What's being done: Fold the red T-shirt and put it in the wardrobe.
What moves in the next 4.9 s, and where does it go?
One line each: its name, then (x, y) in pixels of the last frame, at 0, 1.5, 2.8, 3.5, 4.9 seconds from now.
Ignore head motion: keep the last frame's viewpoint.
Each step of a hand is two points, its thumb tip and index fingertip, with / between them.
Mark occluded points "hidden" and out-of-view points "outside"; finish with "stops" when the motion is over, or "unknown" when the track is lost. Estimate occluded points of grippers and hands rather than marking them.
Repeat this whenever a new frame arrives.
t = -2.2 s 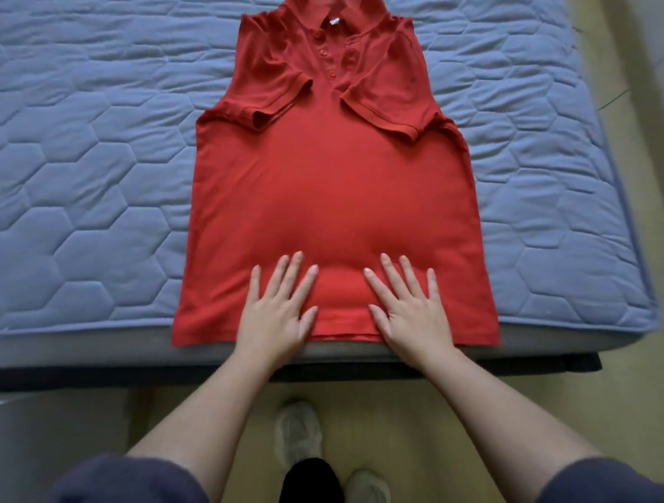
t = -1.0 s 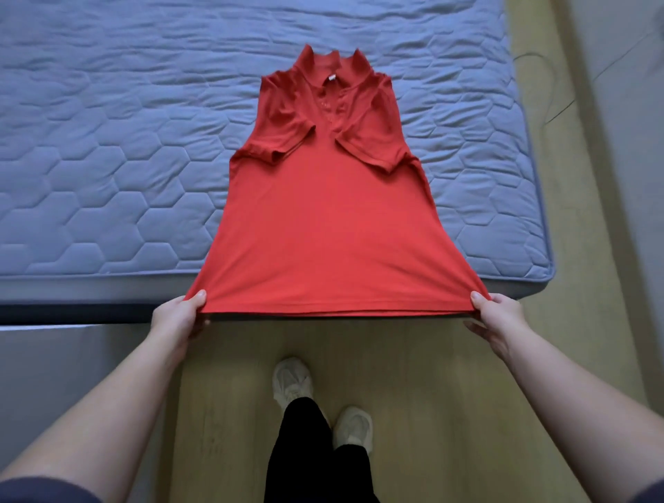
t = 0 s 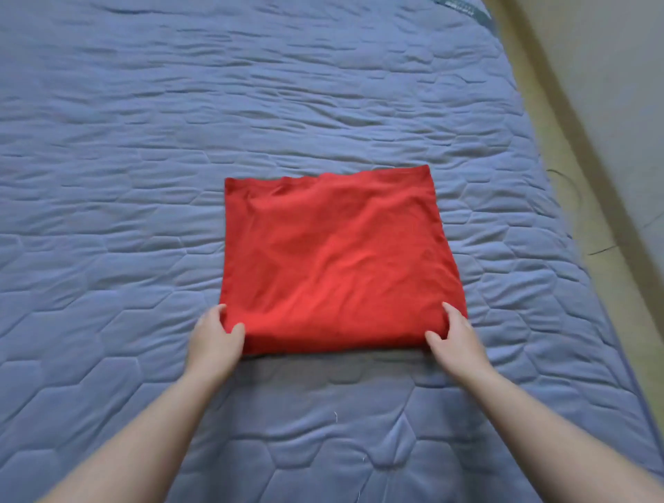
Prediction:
red polo T-shirt: (337, 264) (352, 317) (356, 476) (354, 472) (350, 455)
left hand: (239, 325)/(221, 307) (208, 379)/(203, 402) outside (303, 385)/(298, 380) (320, 332)/(320, 319)
right hand: (428, 333)/(444, 305) (470, 380)/(471, 387) outside (324, 343)/(341, 354) (382, 332)/(391, 321)

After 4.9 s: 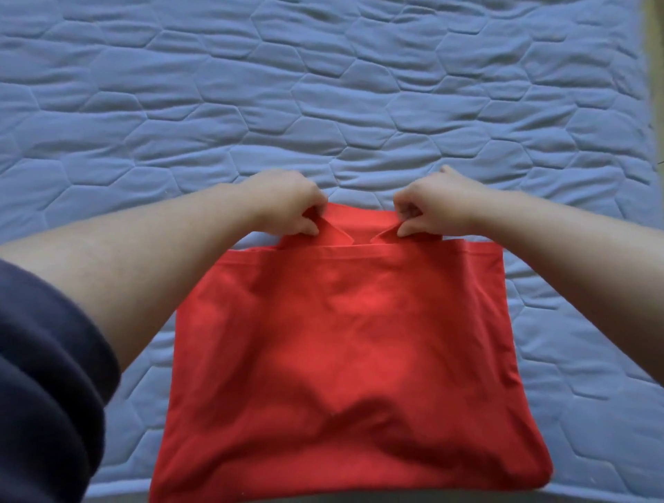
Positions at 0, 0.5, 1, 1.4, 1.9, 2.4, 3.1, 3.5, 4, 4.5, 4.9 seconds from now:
red polo T-shirt: (348, 358) (347, 364) (352, 364) (351, 333) (347, 330) (347, 330) (347, 330) (347, 330) (347, 330) (338, 330) (345, 275)
left hand: (319, 226)/(319, 211) (248, 277)/(226, 262) (201, 275)/(203, 265) (204, 192)/(196, 184) (340, 263)/(333, 223) (230, 261)/(195, 220) (325, 384)/(315, 326) (251, 423)/(207, 387) (316, 437)/(309, 447) (359, 429)/(363, 416) (233, 414)/(256, 364)
right hand: (395, 230)/(409, 216) (448, 271)/(456, 239) (490, 276)/(487, 269) (499, 227)/(498, 222) (370, 269)/(379, 230) (449, 287)/(477, 250) (386, 379)/(384, 331) (460, 388)/(467, 347) (361, 252)/(358, 192) (324, 258)/(344, 232) (418, 94)/(423, 110)

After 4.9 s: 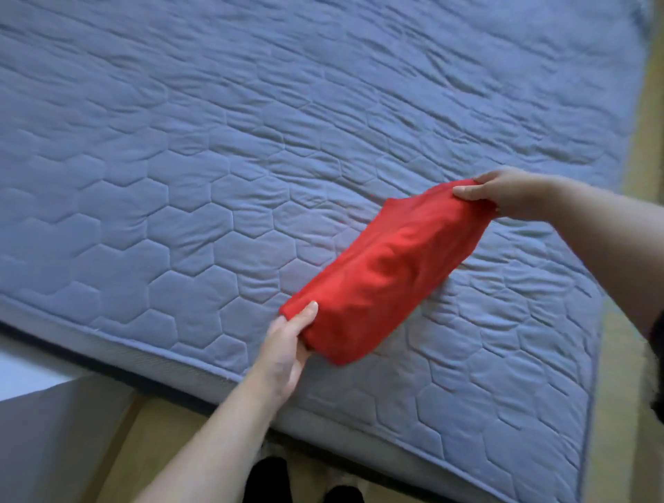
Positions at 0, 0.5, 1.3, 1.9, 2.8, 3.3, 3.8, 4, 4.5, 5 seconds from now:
red polo T-shirt: (386, 270) (426, 164) (366, 300) (369, 291) (369, 294) (374, 295) (466, 181) (417, 241) (370, 314) (372, 316)
left hand: (322, 307)/(330, 295) (321, 196)/(317, 200) (317, 241)/(313, 241) (351, 266)/(351, 233) (380, 254)/(373, 237) (376, 259)/(370, 256) (426, 162)/(415, 162) (370, 264)/(364, 250) (357, 311)/(342, 271) (321, 342)/(332, 329)
right hand: (449, 196)/(450, 203) (517, 233)/(514, 225) (431, 272)/(435, 286) (384, 282)/(397, 257) (454, 333)/(450, 338) (354, 318)/(359, 316) (504, 209)/(505, 207) (436, 298)/(439, 288) (395, 331)/(407, 311) (403, 341)/(425, 301)

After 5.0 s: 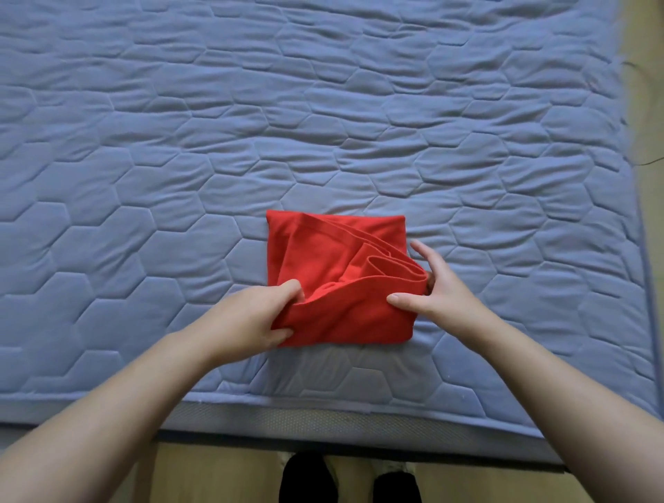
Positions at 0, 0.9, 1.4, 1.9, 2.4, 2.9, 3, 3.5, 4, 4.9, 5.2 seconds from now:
red polo T-shirt: (342, 280) (338, 333) (339, 333) (336, 333) (336, 335) (338, 311) (344, 269) (340, 262) (331, 252) hidden hidden
left hand: (291, 330)/(296, 311) (327, 344)/(259, 342) (314, 365)/(353, 333) (282, 389)/(270, 389) (239, 363)/(279, 334) (304, 338)/(323, 318) (301, 272)/(304, 268) (272, 232)/(274, 256) (243, 208)/(248, 232) unknown
right hand: (390, 299)/(404, 240) outside (389, 408)/(392, 368) (385, 407)/(400, 387) (432, 360)/(389, 336) (372, 329)/(358, 308) (377, 282)/(372, 279) (401, 242)/(402, 256) (396, 224)/(384, 233) unknown

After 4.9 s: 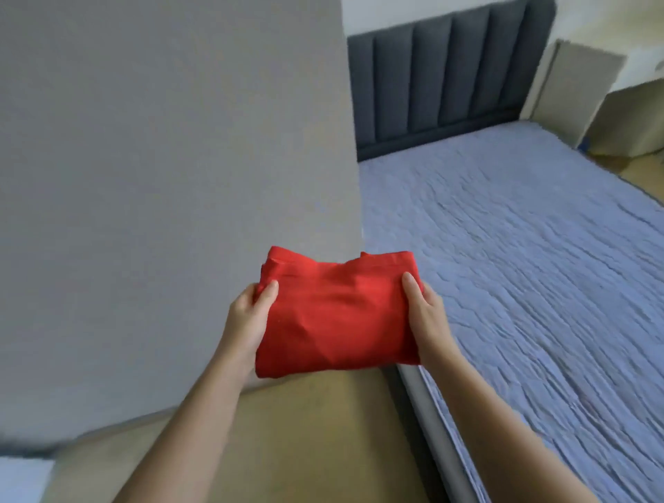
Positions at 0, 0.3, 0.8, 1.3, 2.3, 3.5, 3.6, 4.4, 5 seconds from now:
red polo T-shirt: (337, 313) (15, 477) hidden hidden hidden hidden hidden hidden hidden
left hand: (280, 278)/(282, 290) outside unknown
right hand: (401, 275)/(387, 286) (39, 402)/(60, 404) unknown

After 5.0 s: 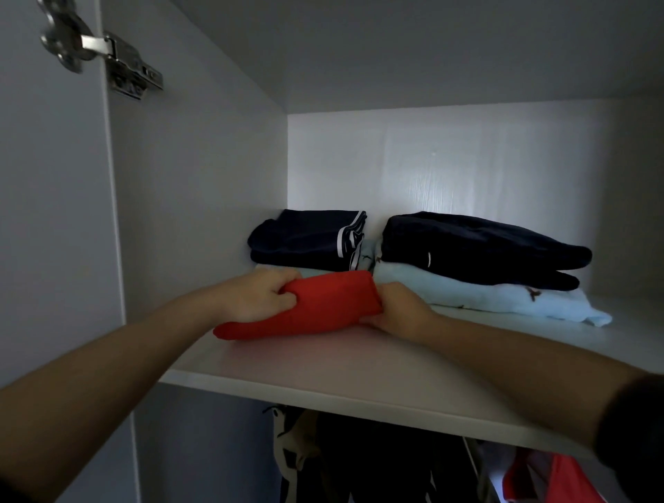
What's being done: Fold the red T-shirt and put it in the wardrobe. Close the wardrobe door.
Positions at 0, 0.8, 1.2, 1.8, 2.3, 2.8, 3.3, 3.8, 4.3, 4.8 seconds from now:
red polo T-shirt: (311, 306) (289, 314) (280, 306) (267, 307) (267, 307) (267, 307) hidden hidden hidden hidden
white wardrobe door with black knob: (56, 280) (56, 280) (56, 280) (56, 280) outside outside outside (249, 380) (267, 314) (259, 308)
left hand: (296, 296)/(299, 301) (266, 303)/(264, 285) (255, 296)/(250, 282) unknown
right hand: (357, 316)/(360, 306) (291, 308)/(291, 291) (284, 308)/(290, 291) outside/(34, 486) unknown

